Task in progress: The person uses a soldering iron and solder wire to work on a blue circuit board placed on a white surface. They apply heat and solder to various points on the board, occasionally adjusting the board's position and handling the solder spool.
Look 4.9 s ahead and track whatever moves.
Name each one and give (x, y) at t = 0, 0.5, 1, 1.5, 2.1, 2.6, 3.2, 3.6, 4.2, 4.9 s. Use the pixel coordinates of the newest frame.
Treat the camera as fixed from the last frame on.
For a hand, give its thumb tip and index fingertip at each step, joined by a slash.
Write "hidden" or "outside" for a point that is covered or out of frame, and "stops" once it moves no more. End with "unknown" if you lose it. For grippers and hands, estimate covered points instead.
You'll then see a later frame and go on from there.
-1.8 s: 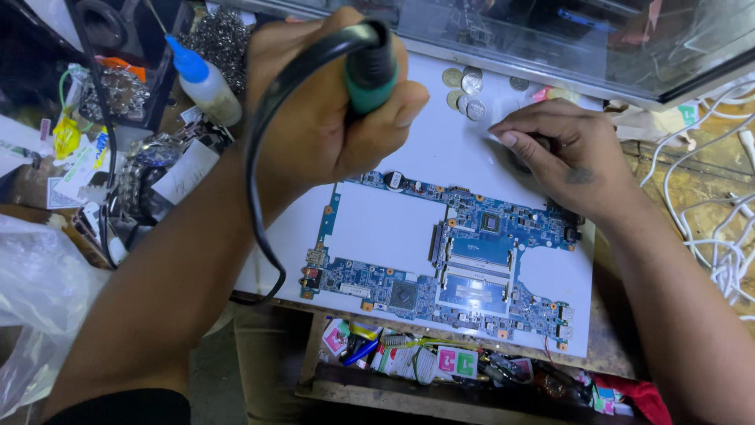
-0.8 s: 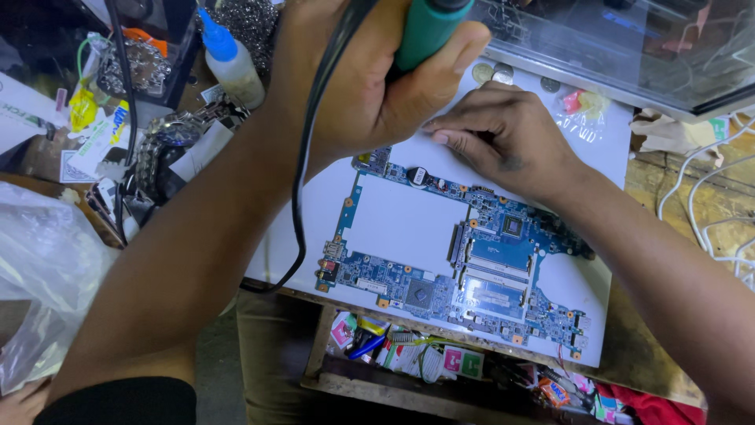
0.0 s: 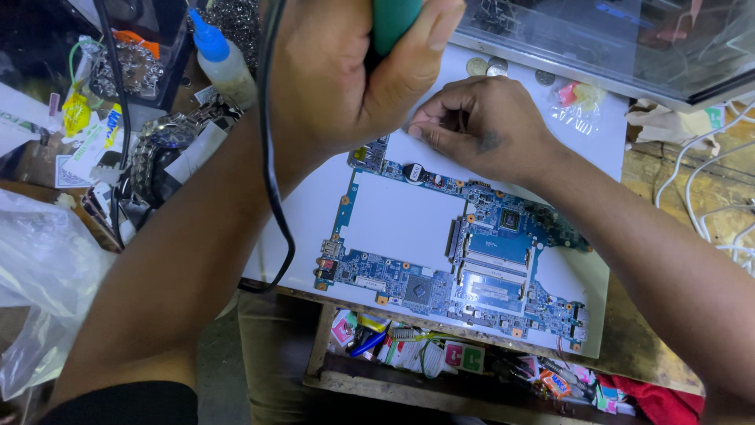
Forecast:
left hand: (420, 18)/(427, 12) (423, 20)/(418, 29) (430, 20)/(423, 29) (436, 25)/(424, 36) (437, 27)/(428, 36) (436, 25)/(429, 29) (433, 22)/(421, 35) (436, 23)/(421, 32) (435, 31)/(420, 35) (434, 27)/(413, 39)

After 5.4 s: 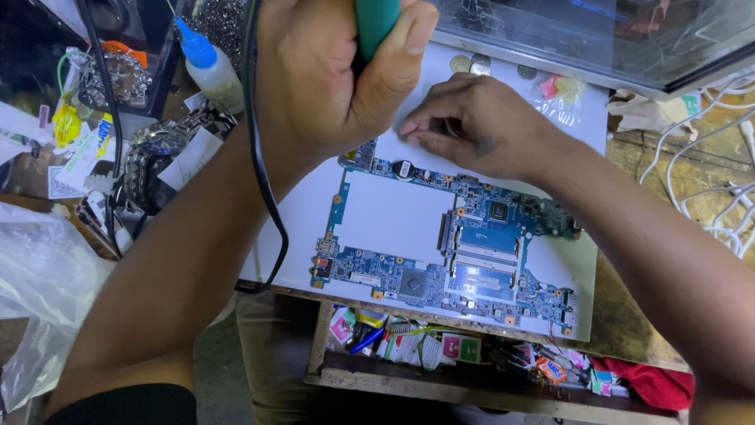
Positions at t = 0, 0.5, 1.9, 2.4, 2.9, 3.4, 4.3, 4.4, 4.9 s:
green and black soldering iron: (375, 29) (370, 24) (366, 23) (419, 18) (333, 16) (368, 90) (375, 97) (377, 105) (379, 87)
solder wire spool with pink label: hidden (477, 127) (559, 109) stops
left hand: (405, 20)/(394, 36) (396, 15)/(392, 29) (400, 19)/(390, 46) (450, 30)/(426, 34) (398, 11)/(385, 30) (431, 79)/(402, 72) (441, 93)/(411, 86) (442, 97)/(413, 86) (438, 81)/(410, 82)
right hand: (418, 148)/(406, 133) (470, 159)/(453, 106) (539, 170)/(503, 158) (542, 166)/(506, 154) (561, 164)/(519, 136) (563, 162)/(517, 132) (564, 154)/(521, 130) stops

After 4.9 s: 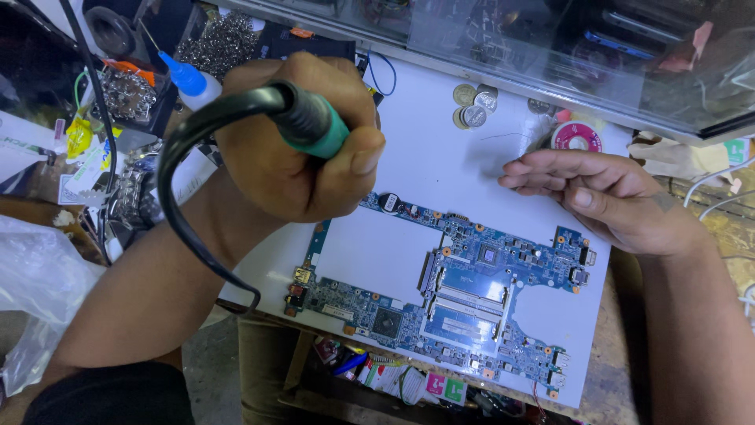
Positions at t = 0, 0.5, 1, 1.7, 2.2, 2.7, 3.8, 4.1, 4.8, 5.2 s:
green and black soldering iron: (323, 131) (324, 112) (323, 142) (328, 136) (322, 123) (333, 123) (336, 127) (316, 99) (329, 99) (336, 94)
left hand: (387, 128)/(360, 126) (385, 106)/(364, 110) (388, 136)/(357, 133) (391, 144)/(359, 143) (377, 118)/(356, 119) (382, 125)/(358, 126) (379, 121)/(357, 136) (343, 87)/(355, 105) outside/(330, 67) (313, 3)/(343, 63)
right hand: (572, 194)/(528, 162) (572, 194)/(528, 161) (570, 193)/(528, 161) (571, 193)/(527, 162) (568, 196)/(527, 161) (520, 228)/(488, 198) (479, 251)/(448, 214) (479, 241)/(456, 222) (465, 237)/(467, 225) (466, 236)/(467, 224)

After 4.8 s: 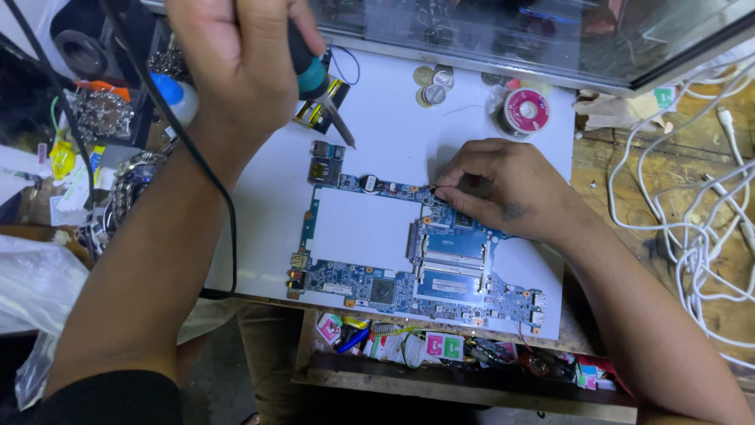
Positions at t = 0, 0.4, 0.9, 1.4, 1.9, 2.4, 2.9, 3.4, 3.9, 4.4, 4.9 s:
green and black soldering iron: (307, 73) (313, 68) (322, 73) (310, 77) (304, 82) (300, 82) (269, 43) (273, 54) (275, 61) (263, 52) (279, 56)
left hand: outside/(303, 45) outside/(315, 39) outside/(323, 49) outside/(302, 42) (248, 8)/(294, 57) (265, 17)/(295, 60) (298, 44)/(311, 67) (314, 65)/(315, 70) (315, 62)/(312, 77) (305, 61)/(312, 72) (327, 60)/(318, 73)
right hand: (443, 196)/(443, 185) (443, 195)/(443, 186) (446, 198)/(440, 185) (462, 206)/(438, 186) (455, 201)/(439, 179) (456, 200)/(436, 182) (467, 193)/(442, 187) (474, 184)/(449, 181) (521, 159)/(497, 151) (539, 149)/(509, 134) (538, 143)/(509, 132)

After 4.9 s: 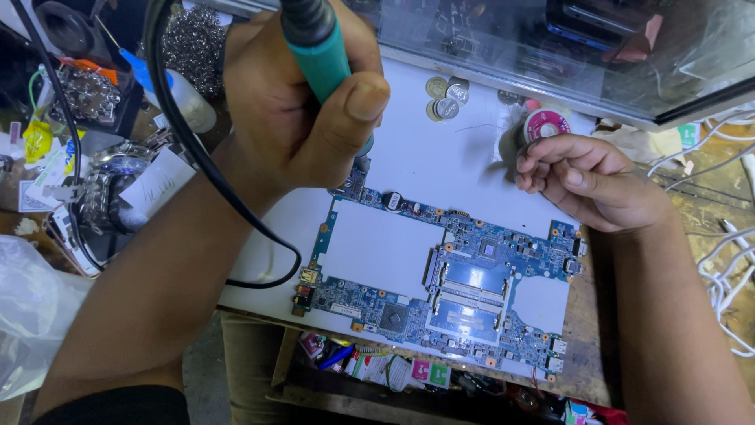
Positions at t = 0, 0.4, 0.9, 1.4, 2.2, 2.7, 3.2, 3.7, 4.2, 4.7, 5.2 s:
green and black soldering iron: (323, 68) (320, 69) (325, 70) (328, 70) (319, 60) (348, 120) (340, 115) (339, 124) stops
solder wire spool with pink label: (544, 129) (544, 129) (544, 129) (544, 129) (544, 129) (544, 129) (543, 130) (542, 137) (546, 143) (526, 170) (525, 172)
left hand: (382, 81)/(363, 90) (374, 84)/(364, 89) (377, 80)/(366, 90) (382, 76)/(367, 88) (356, 60)/(354, 84) (318, 42)/(336, 91) (314, 33)/(337, 92) (316, 40)/(340, 93) (317, 45)/(336, 97) (319, 41)/(335, 84) (326, 46)/(337, 89)
right hand: (571, 176)/(540, 160) (572, 177)/(537, 159) (570, 177)/(533, 160) (568, 176)/(532, 158) (568, 177)/(541, 159) (571, 170)/(547, 160) (560, 146)/(581, 116) (531, 178)/(564, 115) (524, 173)/(562, 129) (513, 204)/(540, 146) (516, 207)/(525, 147)

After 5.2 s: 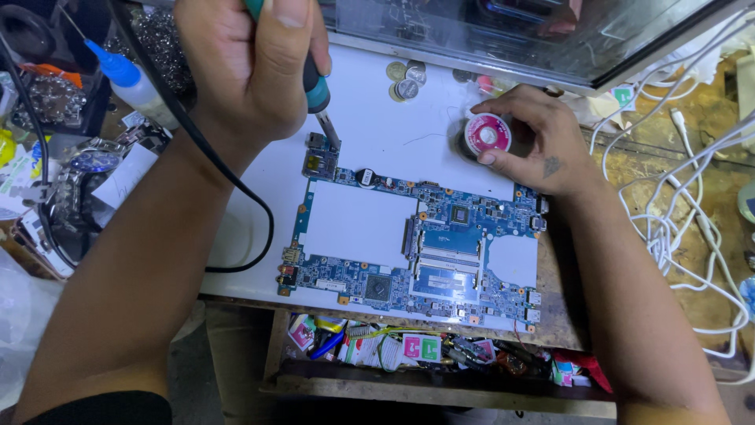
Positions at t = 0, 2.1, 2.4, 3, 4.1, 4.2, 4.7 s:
green and black soldering iron: (314, 85) hidden (282, 78) (306, 139) (300, 154) stops
right hand: (481, 166)/(482, 112) (485, 142)/(493, 118) (482, 138)/(490, 119) (479, 136)/(491, 119) (488, 136)/(493, 118) stops

